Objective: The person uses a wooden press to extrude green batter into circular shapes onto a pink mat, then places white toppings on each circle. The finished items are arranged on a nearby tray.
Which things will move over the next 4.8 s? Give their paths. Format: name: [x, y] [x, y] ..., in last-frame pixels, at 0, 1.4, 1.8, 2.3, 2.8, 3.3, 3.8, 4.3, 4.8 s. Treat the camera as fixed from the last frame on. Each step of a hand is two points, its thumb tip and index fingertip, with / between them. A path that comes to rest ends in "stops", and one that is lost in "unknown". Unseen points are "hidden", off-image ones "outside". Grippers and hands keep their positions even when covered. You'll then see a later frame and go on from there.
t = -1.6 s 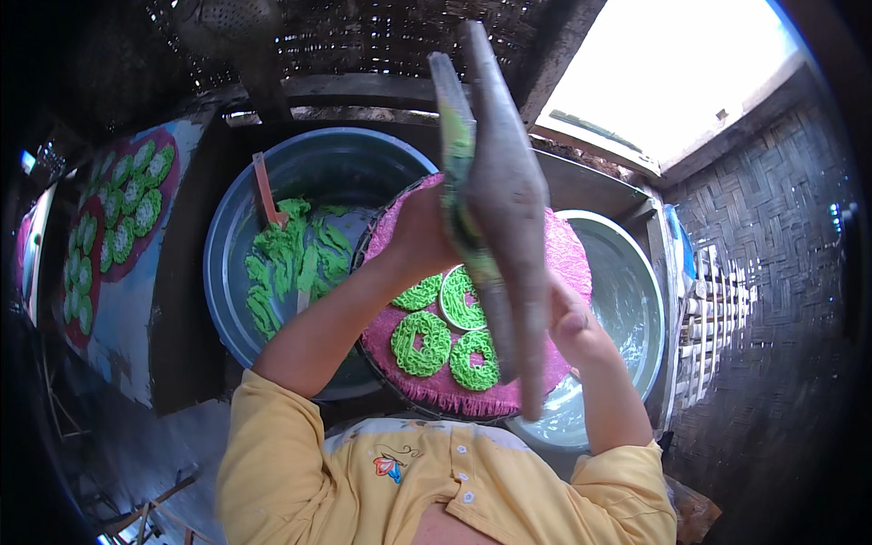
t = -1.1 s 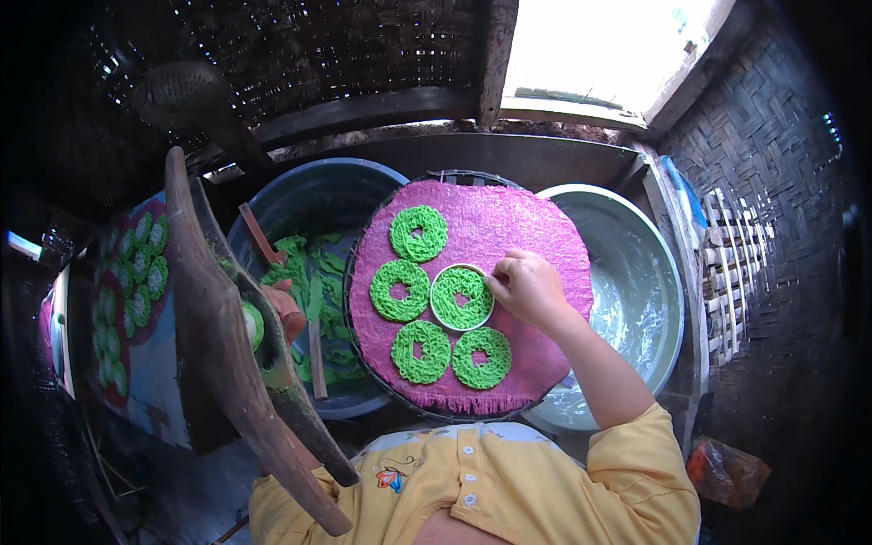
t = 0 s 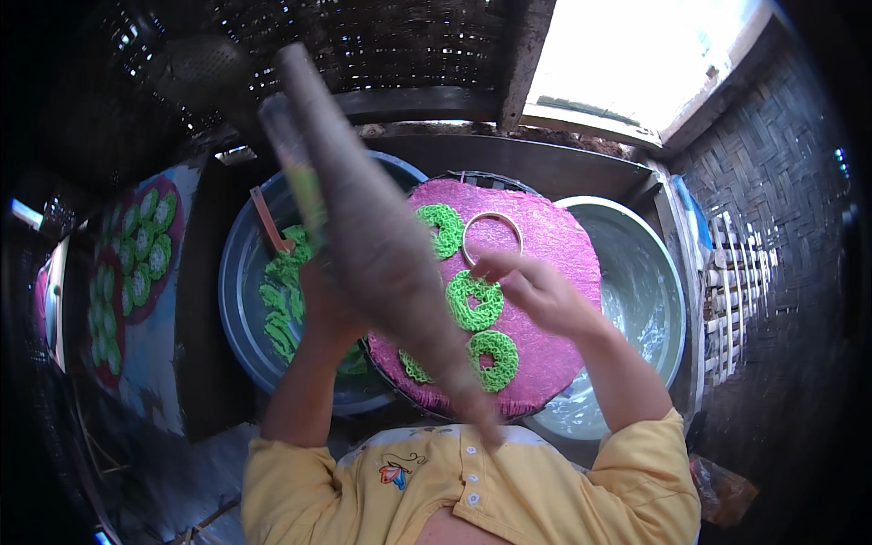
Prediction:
wooden press handle with metal barrel: [319, 225] [524, 206] [510, 234] [440, 168] [239, 369] [181, 435] [218, 420] [163, 429] [137, 421]
wooden press handle with white plunger: [381, 252] [543, 191] [533, 224] [472, 162] [205, 360] [159, 448] [202, 431] hidden outside
white ring mold: [492, 241] [492, 241] [492, 241] [492, 241] [489, 241] [551, 327] [546, 362] stops
left hand: [392, 268]/[374, 235] [391, 88]/[443, 76] [378, 107]/[430, 106] [479, 187]/[468, 157] [255, 350]/[237, 327] [200, 435]/[187, 400] [199, 387]/[209, 369] [289, 497]/[249, 477] [184, 442]/[160, 411]
right hand: [502, 280]/[480, 259] [595, 229]/[591, 259] [581, 257]/[580, 289] [533, 214]/[518, 237] [518, 225]/[526, 228] [580, 318]/[586, 316] [574, 334]/[599, 320] unknown

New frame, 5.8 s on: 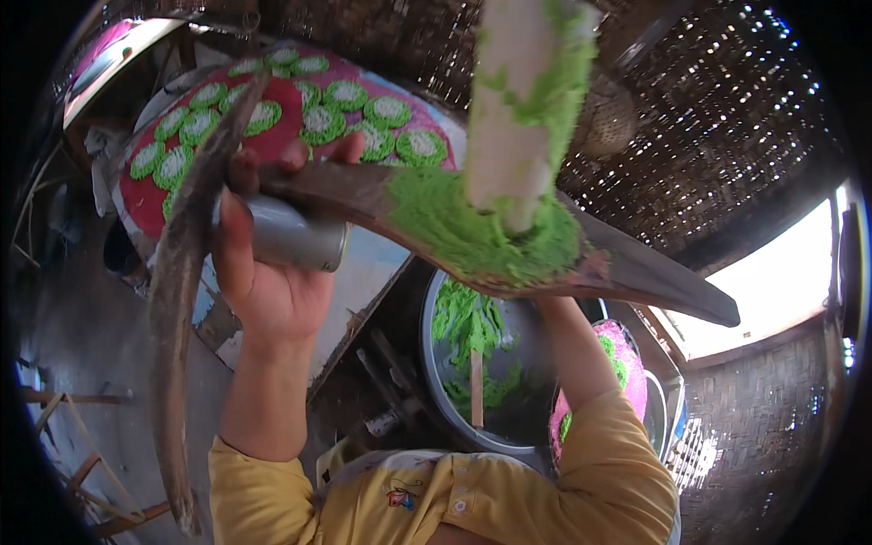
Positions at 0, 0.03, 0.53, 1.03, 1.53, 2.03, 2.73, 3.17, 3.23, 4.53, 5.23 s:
wooden press handle with metal barrel: [188, 232] [190, 231] [213, 226] [205, 227] [194, 221] [189, 226] [204, 213] [169, 235] [160, 246] [474, 388] [504, 315]
wooden press handle with white plunger: [497, 243] [499, 246] [510, 268] [509, 278] [502, 241] [492, 230] [496, 255] [456, 295] [428, 308] [470, 447] [506, 407]
flat wooden spatula: [477, 375] [477, 375] [477, 375] [477, 375] [499, 343] hidden hidden hidden [531, 313] outside [629, 433]
left hand: [214, 219]/[245, 153] [215, 223]/[247, 155] [229, 220]/[274, 144] [227, 221]/[271, 145] [225, 188]/[274, 129] [222, 185]/[269, 128] [198, 226]/[267, 146] [183, 231]/[245, 157] [186, 237]/[226, 165] [459, 409]/[468, 355] [526, 341]/[517, 292]
right hand: [500, 267]/[504, 246] [500, 276]/[504, 254] [546, 297]/[550, 271] [501, 277]/[514, 249] [513, 364]/[514, 341] [530, 260]/[510, 250] [540, 272]/[526, 262] [542, 311]/[526, 301] [555, 315]/[542, 305] [594, 498]/[599, 479] [614, 408]/[627, 391]

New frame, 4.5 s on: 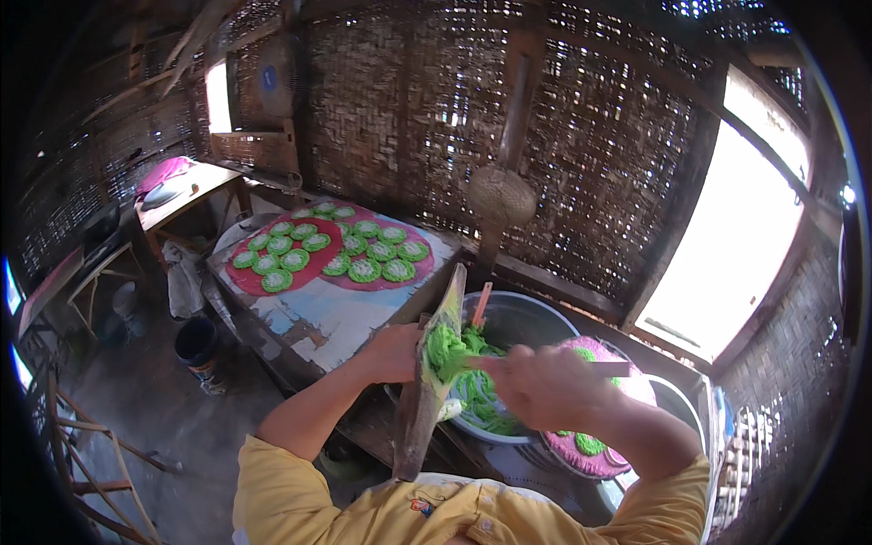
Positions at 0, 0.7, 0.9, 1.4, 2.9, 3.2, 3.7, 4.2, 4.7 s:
wooden press handle with metal barrel: [439, 357] [449, 312] [462, 305] [459, 303] [451, 312] [412, 306] [344, 286] [402, 335] [510, 394]
wooden press handle with white plunger: [447, 409] [473, 381] [478, 380] [469, 383] [452, 386] [436, 383] [410, 369] [509, 369] [590, 395]
flat wooden spatula: [497, 364] [510, 330] [514, 321] [511, 318] [485, 282] [495, 327] [490, 346] hidden hidden
left hand: [430, 370]/[432, 336] [465, 324]/[457, 300] [473, 326]/[469, 300] [470, 334]/[468, 301] [452, 326]/[448, 304] [425, 333]/[423, 298] [375, 316]/[371, 292] [441, 355]/[448, 281] [515, 415]/[525, 386]
right hand: [505, 382]/[497, 359] [544, 356]/[549, 340] [535, 348]/[536, 334] [522, 342]/[527, 330] [504, 321]/[505, 309] [514, 346]/[520, 343] [504, 365]/[508, 359] [571, 394]/[495, 378] [556, 460]/[599, 387]

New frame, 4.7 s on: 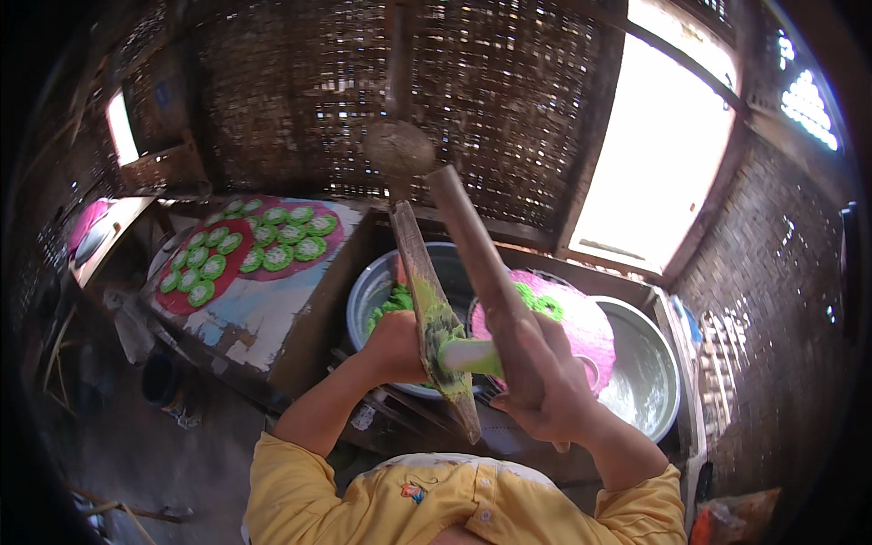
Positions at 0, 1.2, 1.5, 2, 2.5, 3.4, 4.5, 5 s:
wooden press handle with metal barrel: [439, 347] [631, 358] [617, 357] [600, 336] [600, 352] [508, 332] [486, 329] [479, 334]
wooden press handle with white plunger: [515, 334] [671, 333] [648, 339] [623, 325] [623, 344] [479, 328] [456, 327] [447, 333]
white ring mold: [586, 373] [586, 373] [586, 373] [586, 373] [586, 373] [586, 373] [582, 372] [575, 338]
left hand: [451, 368]/[452, 336] [629, 265]/[640, 240] [573, 258]/[596, 268] [550, 244]/[569, 255] [551, 263]/[568, 282] [518, 353]/[525, 337] [503, 352]/[509, 333] [494, 357]/[502, 340]
right hand: [500, 408]/[518, 324] [707, 386]/[642, 397] [682, 375]/[637, 396] [652, 367]/[627, 380] [654, 395]/[631, 406] [577, 412]/[592, 371] [600, 372]/[604, 374] [591, 337]/[595, 337]

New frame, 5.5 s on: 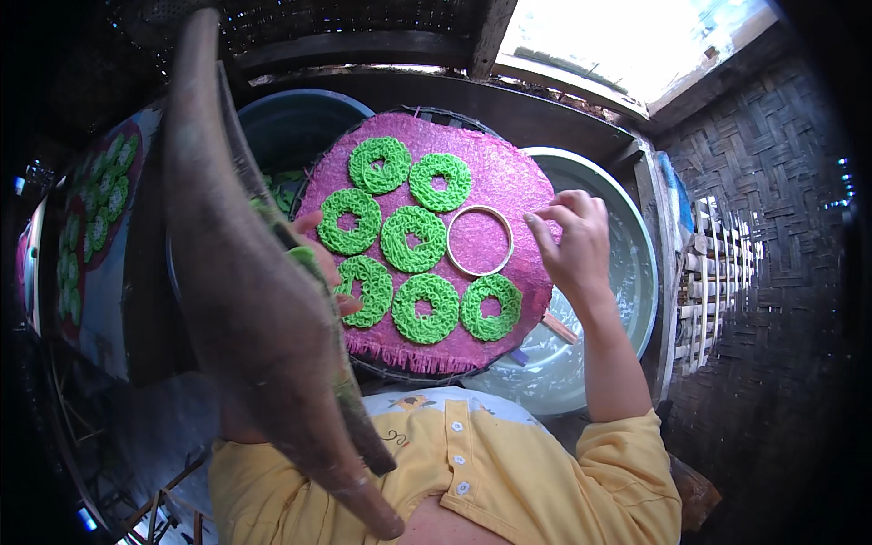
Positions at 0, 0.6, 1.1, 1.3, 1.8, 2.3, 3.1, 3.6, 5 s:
wooden press handle with metal barrel: [311, 266] [532, 263] [519, 230] [499, 205] [512, 235] [487, 149] [222, 245] [220, 254] [199, 293]
wooden press handle with white plunger: [256, 302] [598, 242] [559, 213] [537, 194] [544, 229] [530, 148] [177, 266] [171, 272] [155, 315]
white ring mold: [480, 241] [480, 241] [480, 241] [480, 241] [480, 241] [480, 241] [494, 228] [529, 206] [464, 330]
left hand: [344, 299]/[333, 258] outside [381, 52]/[448, 39] [360, 37]/[426, 22] [382, 69]/[444, 68] [516, 187]/[506, 140] [245, 237]/[233, 225] [259, 251]/[228, 242] [252, 307]/[225, 280]
right hand: [533, 220]/[544, 219] [649, 297]/[559, 303] [602, 256]/[577, 271] [585, 241]/[567, 273] [590, 277]/[581, 311] [571, 221]/[535, 225] [529, 225]/[534, 228] [557, 192]/[572, 205] [542, 295]/[532, 305]

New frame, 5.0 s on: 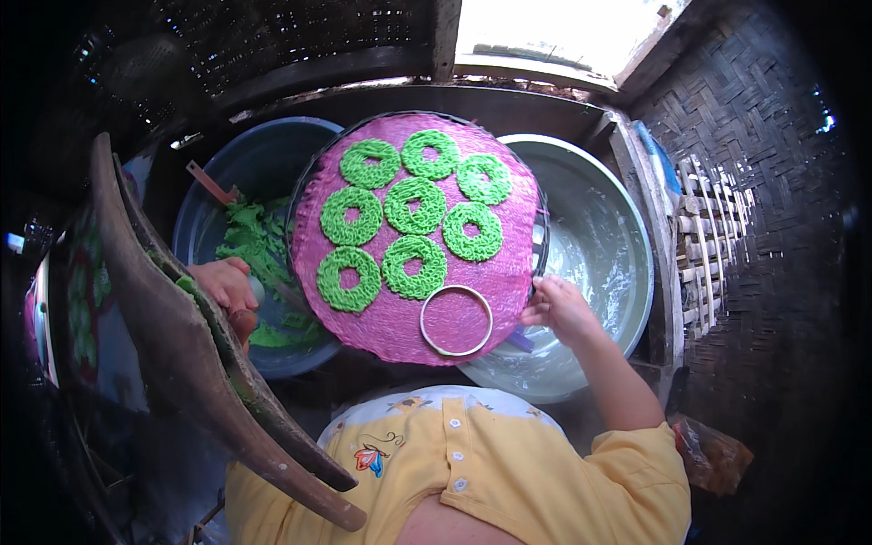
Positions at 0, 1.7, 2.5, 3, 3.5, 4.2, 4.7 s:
wooden press handle with metal barrel: [204, 311] [255, 411] [343, 386] [84, 382] [65, 366] [61, 383] [58, 383]
wooden press handle with white plunger: [166, 334] [205, 403] [334, 479] [125, 276] [103, 327] [100, 338] [93, 341]
flat wooden spatula: [278, 290] [278, 290] [278, 290] [278, 290] [264, 247] [249, 186] [248, 233]
left hand: [252, 317]/[226, 298] [271, 397]/[242, 372] [304, 392]/[288, 364] [101, 392]/[87, 360] [68, 376]/[69, 341] [67, 404]/[66, 370] [66, 407]/[61, 371]
right hand: [534, 278]/[527, 290] [496, 294]/[516, 292] [328, 463]/[275, 450] [119, 286]/[104, 225] [326, 298]/[324, 267] [263, 214]/[268, 210] [266, 249]/[262, 236]

